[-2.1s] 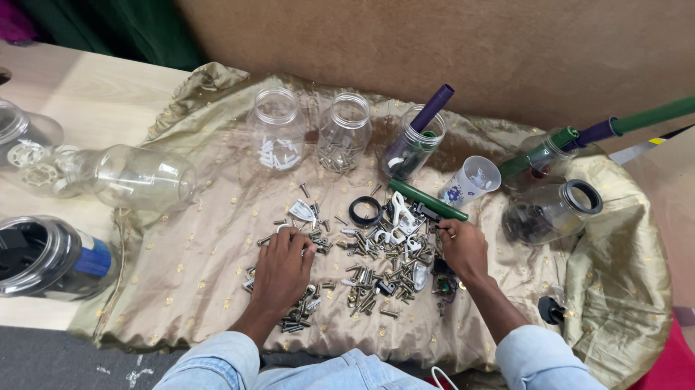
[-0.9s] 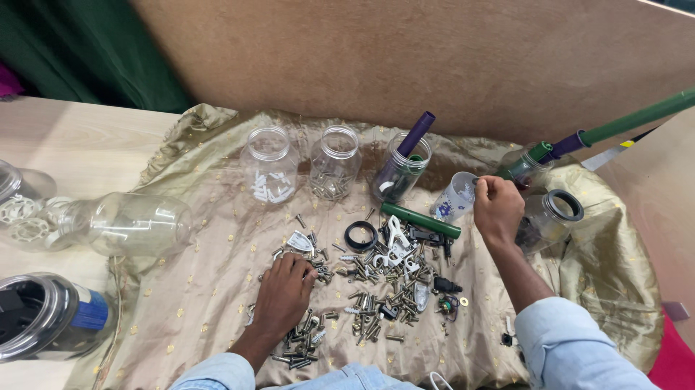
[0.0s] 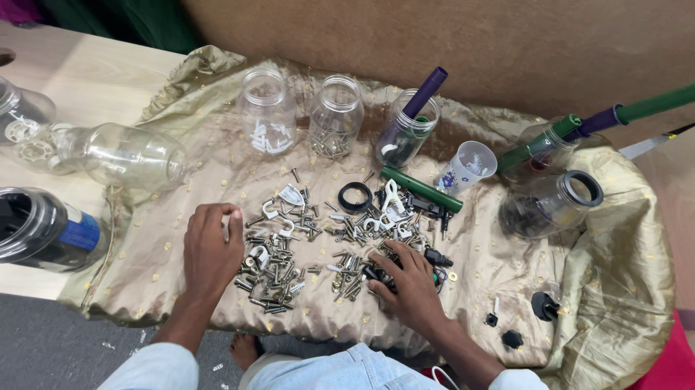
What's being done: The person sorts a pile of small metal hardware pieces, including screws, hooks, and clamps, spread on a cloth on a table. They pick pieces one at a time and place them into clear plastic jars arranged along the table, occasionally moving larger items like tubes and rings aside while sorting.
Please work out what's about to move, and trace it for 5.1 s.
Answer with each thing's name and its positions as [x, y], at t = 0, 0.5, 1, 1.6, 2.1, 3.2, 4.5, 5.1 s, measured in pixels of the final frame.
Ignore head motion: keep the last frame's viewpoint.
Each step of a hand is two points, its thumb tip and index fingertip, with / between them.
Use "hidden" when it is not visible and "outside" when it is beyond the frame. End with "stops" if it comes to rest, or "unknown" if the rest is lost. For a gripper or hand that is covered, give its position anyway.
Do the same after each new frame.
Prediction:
pile of metal screws and white clamps: [331, 258] [316, 260] [302, 262] [302, 257] [313, 253] [321, 249] [312, 253] [306, 252]
small white plastic plug: hidden hidden hidden hidden [283, 221] [242, 84] hidden hidden
left hand: [238, 215]/[234, 213] [273, 280]/[257, 242] [269, 242]/[267, 233] [256, 226]/[261, 218] [289, 223]/[292, 213] [254, 82]/[248, 80] [266, 238]/[266, 221] [264, 234]/[264, 224]
right hand: [370, 285]/[373, 255] [358, 258]/[369, 235] [277, 260]/[277, 239] [316, 227]/[323, 215] [326, 219]/[330, 214] [338, 212]/[335, 204] [312, 238]/[315, 225] [319, 227]/[322, 218]

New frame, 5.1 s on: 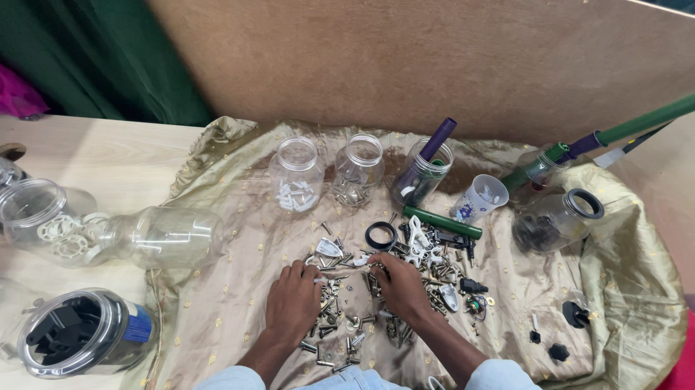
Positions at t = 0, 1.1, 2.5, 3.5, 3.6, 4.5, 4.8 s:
pile of metal screws and white clamps: [364, 298] [385, 296] [366, 298] [366, 298] [368, 296] [381, 299] [381, 299]
small metal screw: hidden hidden hidden hidden hidden [398, 289] [414, 277]
left hand: [319, 287]/[316, 276] [348, 275]/[344, 267] [305, 241]/[299, 228] [325, 300]/[318, 290] [328, 301]/[321, 295] [341, 295]/[335, 281] [343, 292]/[338, 284]
right hand: [372, 270]/[372, 261] [417, 286]/[411, 274] [415, 281]/[421, 261] [386, 294]/[389, 282] [385, 295]/[388, 282] [417, 295]/[406, 285] [421, 286]/[415, 271]

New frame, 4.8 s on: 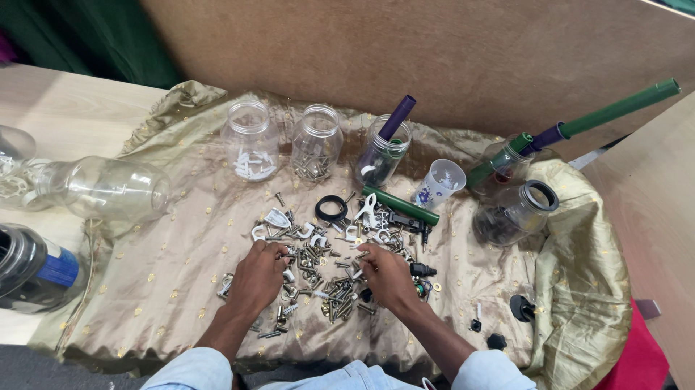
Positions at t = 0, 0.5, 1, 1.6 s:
small metal screw: [358, 253] [349, 176] [312, 115] hidden
right hand: [363, 262]/[360, 247] [349, 182]/[349, 174] [317, 119]/[314, 111] [330, 244]/[332, 222]

